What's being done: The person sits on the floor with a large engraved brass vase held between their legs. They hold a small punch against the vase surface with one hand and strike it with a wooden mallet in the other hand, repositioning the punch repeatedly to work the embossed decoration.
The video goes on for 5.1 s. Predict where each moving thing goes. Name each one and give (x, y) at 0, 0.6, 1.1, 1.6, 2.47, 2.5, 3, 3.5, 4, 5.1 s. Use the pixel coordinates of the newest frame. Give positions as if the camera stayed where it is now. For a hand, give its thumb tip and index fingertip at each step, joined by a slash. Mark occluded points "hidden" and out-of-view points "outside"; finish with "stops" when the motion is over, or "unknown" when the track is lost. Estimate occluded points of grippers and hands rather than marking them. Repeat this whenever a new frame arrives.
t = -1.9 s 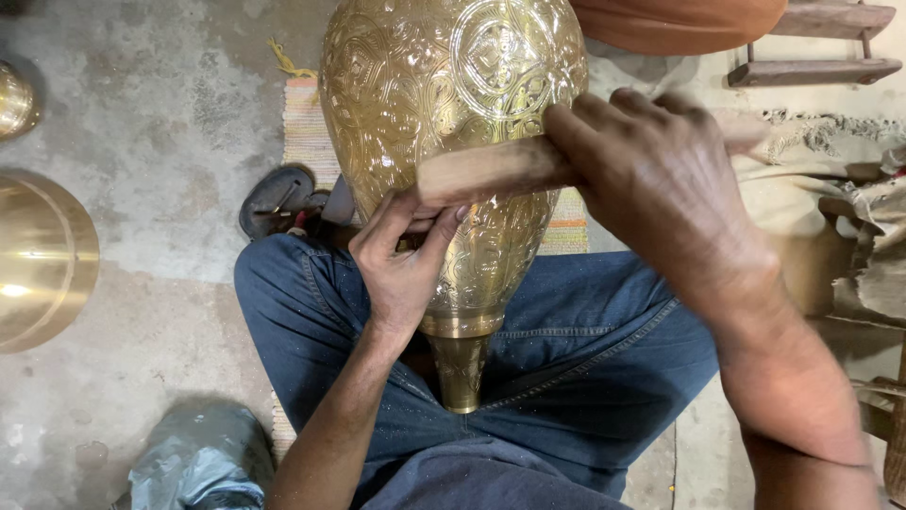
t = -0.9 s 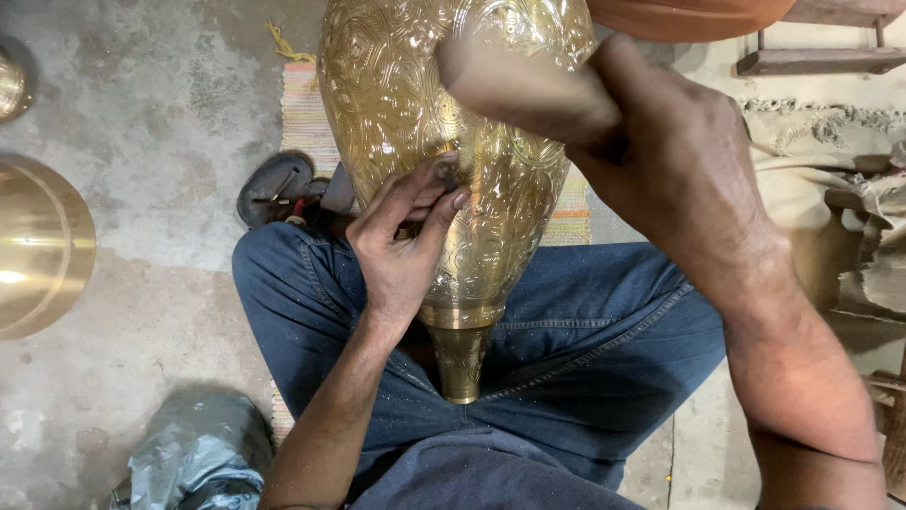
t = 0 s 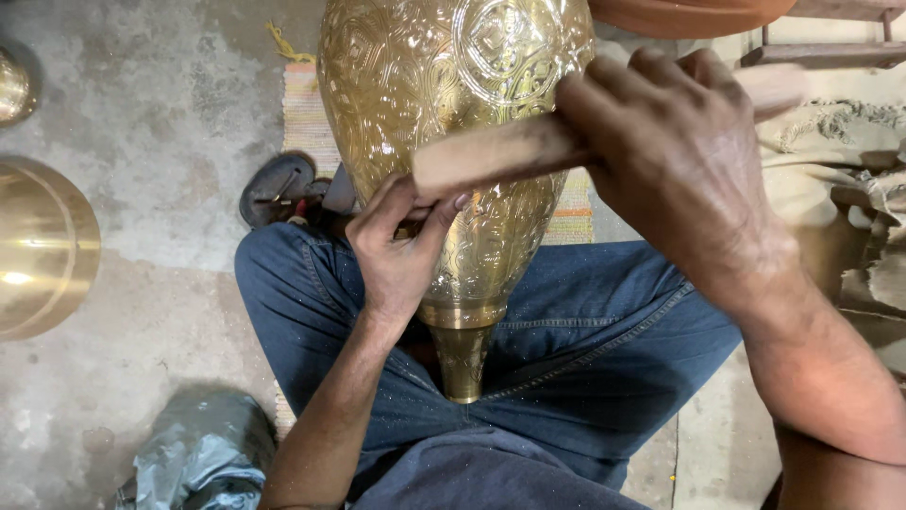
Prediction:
wooden mallet: (602, 130) (576, 117) (599, 141) (600, 113) (588, 134) (593, 117) (592, 134) (591, 133) (602, 136) (651, 92)
right hand: (572, 127)/(588, 109) (561, 134)/(580, 105) (572, 130)/(589, 118) (582, 123)/(603, 95) (573, 126)/(598, 109) (573, 118)/(600, 98) (585, 134)/(597, 101) (589, 116)/(600, 109) (597, 130)/(606, 114) (580, 111)/(604, 110)

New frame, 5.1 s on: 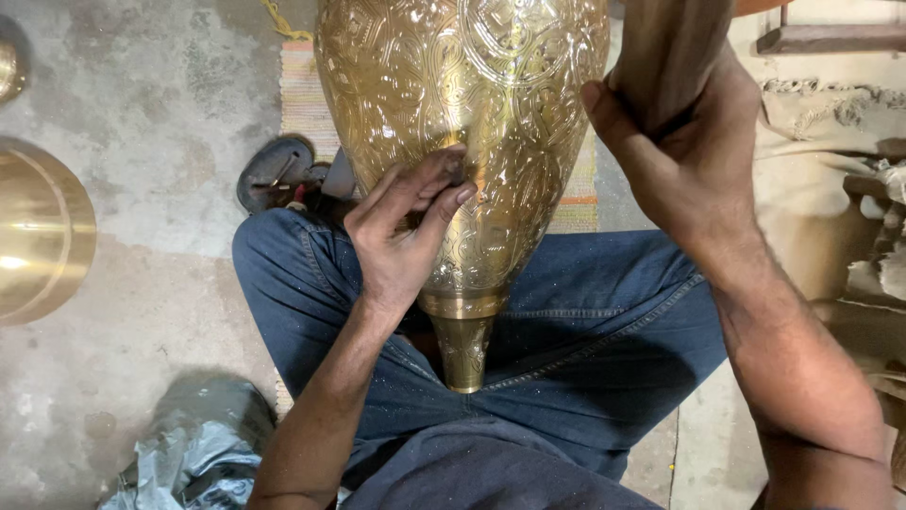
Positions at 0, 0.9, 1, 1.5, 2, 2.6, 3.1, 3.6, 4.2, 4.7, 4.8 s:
wooden mallet: (668, 74) (607, 146) (606, 133) (597, 130) (614, 159) (609, 157) (604, 129) (660, 88) (726, 95) (614, 136) (649, 95)
small metal punch: (457, 166) (461, 171) (462, 172) (462, 172) (449, 165) (431, 157) (468, 158) stops
left hand: (466, 193)/(449, 153) (456, 190)/(441, 164) (464, 196)/(443, 158) (465, 198)/(450, 160) (461, 194)/(452, 174) (439, 174)/(423, 149) (465, 186)/(463, 151) (463, 188)/(462, 148) (466, 191)/(468, 147) stops
right hand: (591, 94)/(617, 93) (593, 136)/(601, 131) (578, 124)/(599, 111) (580, 144)/(596, 115) (586, 139)/(611, 136) (597, 164)/(620, 147) (599, 124)/(620, 106) (576, 115)/(607, 113) (638, 96)/(674, 73) (610, 135)/(627, 117) (591, 145)/(620, 151)

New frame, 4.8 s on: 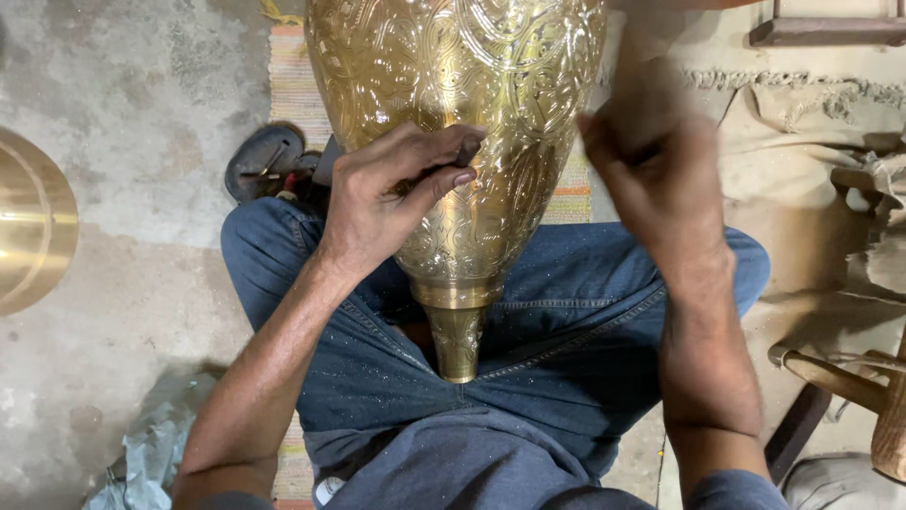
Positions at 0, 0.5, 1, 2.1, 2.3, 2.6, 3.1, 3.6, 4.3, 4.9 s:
wooden mallet: (646, 82) (606, 120) (598, 162) (697, 34) (618, 94) (618, 89) (619, 88) (612, 90) (634, 64) (606, 118)
small metal punch: (467, 150) (468, 155) hidden (461, 122) (461, 133) (462, 131) (461, 133) (458, 131) (459, 126) hidden
left hand: (461, 181)/(464, 136) (461, 186)/(465, 143) (451, 182)/(458, 150) (468, 158)/(461, 112) (471, 152)/(461, 117) (468, 155)/(455, 114) (468, 154)/(455, 113) (466, 153)/(454, 111) (465, 158)/(459, 114) (465, 160)/(454, 126)
right hand: (587, 133)/(616, 139) (586, 136)/(608, 121) (602, 158)/(605, 143) (612, 42)/(649, 23) (608, 82)/(627, 68) (594, 78)/(622, 65) (608, 76)/(629, 68) (595, 78)/(621, 67) (568, 92)/(598, 92) (591, 102)/(608, 102)

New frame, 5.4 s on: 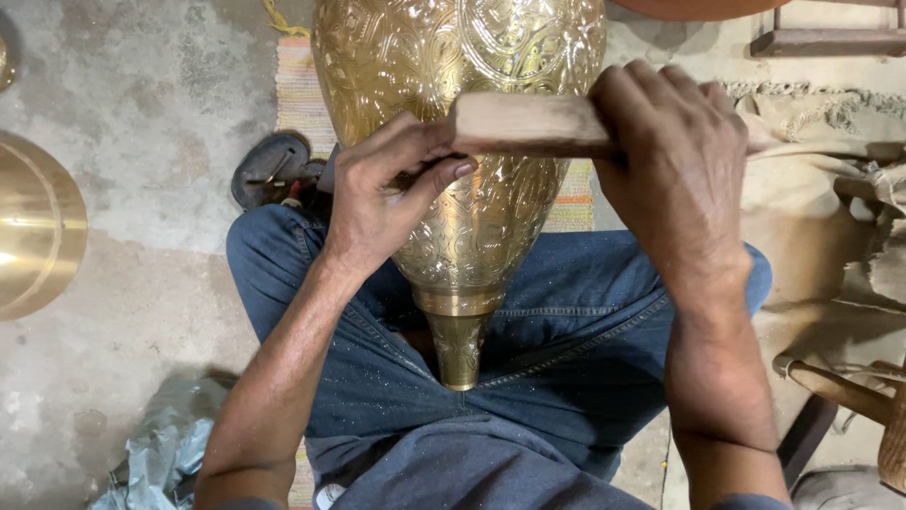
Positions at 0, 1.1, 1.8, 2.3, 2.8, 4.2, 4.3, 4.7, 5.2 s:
wooden mallet: (606, 127) (651, 91) (601, 147) (600, 151) (594, 155) (604, 139) (614, 119) (711, 70) (597, 118)
small metal punch: hidden (467, 145) hidden hidden hidden (445, 152) (449, 155) (451, 156) (453, 161)
left hand: (464, 169)/(459, 135) (463, 173)/(468, 130) (462, 177)/(466, 126) (463, 173)/(470, 139) (460, 183)/(466, 140) (451, 179)/(440, 136) stops
right hand: (597, 110)/(608, 113) (599, 129)/(605, 129) (603, 131)/(602, 137) (614, 144)/(606, 135) (601, 156)/(603, 149) (591, 147)/(601, 99) (596, 129)/(617, 73) (628, 80)/(669, 62) (587, 93)/(614, 89)

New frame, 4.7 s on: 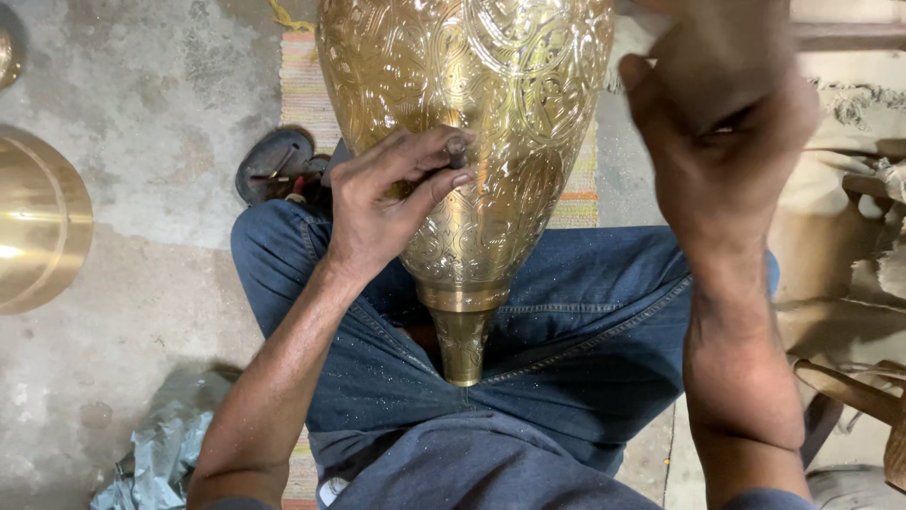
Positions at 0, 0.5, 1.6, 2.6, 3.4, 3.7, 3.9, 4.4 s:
wooden mallet: (722, 64) (605, 113) (660, 77) (659, 83) (596, 150) (607, 152) (595, 161) (594, 172)
left hand: (458, 181)/(448, 135) (457, 175)/(449, 135) (459, 172)/(453, 133) (460, 182)/(464, 139) (459, 176)/(465, 143) (452, 178)/(461, 140) (446, 176)/(455, 140) (429, 178)/(440, 144)
right hand: (637, 74)/(679, 56) (595, 87)/(623, 83) (583, 111)/(624, 93) (589, 134)/(622, 118) (609, 148)/(610, 134) (610, 144)/(615, 131) (599, 158)/(604, 142) (595, 167)/(605, 150)

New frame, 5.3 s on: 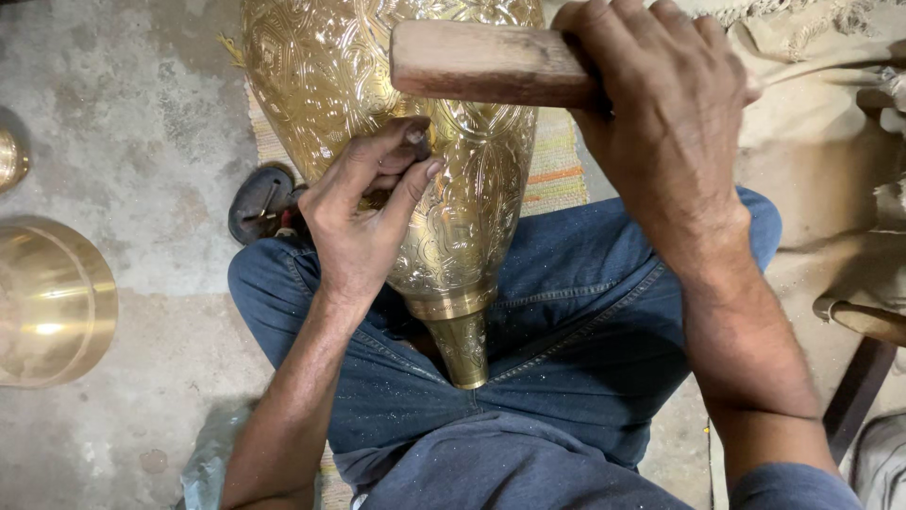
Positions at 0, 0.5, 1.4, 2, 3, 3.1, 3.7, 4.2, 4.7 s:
wooden mallet: (578, 71) (575, 77) (574, 105) (583, 73) (571, 103) (630, 58) (649, 59) (596, 78) (689, 64)
small metal punch: (419, 143) (421, 143) (429, 139) (435, 136) (437, 147) (439, 136) stops
left hand: (428, 167)/(408, 132) (434, 166)/(411, 127) (440, 162)/(426, 143) (442, 167)/(428, 125) (444, 166)/(428, 144) (442, 171)/(430, 128) stops
right hand: (575, 65)/(582, 37) (572, 77)/(588, 44) (579, 114)/(586, 86) (569, 95)/(580, 67) (564, 96)/(580, 82) (563, 89)/(592, 75) (573, 86)/(594, 72) (577, 89)/(602, 84) (631, 57)/(664, 38)

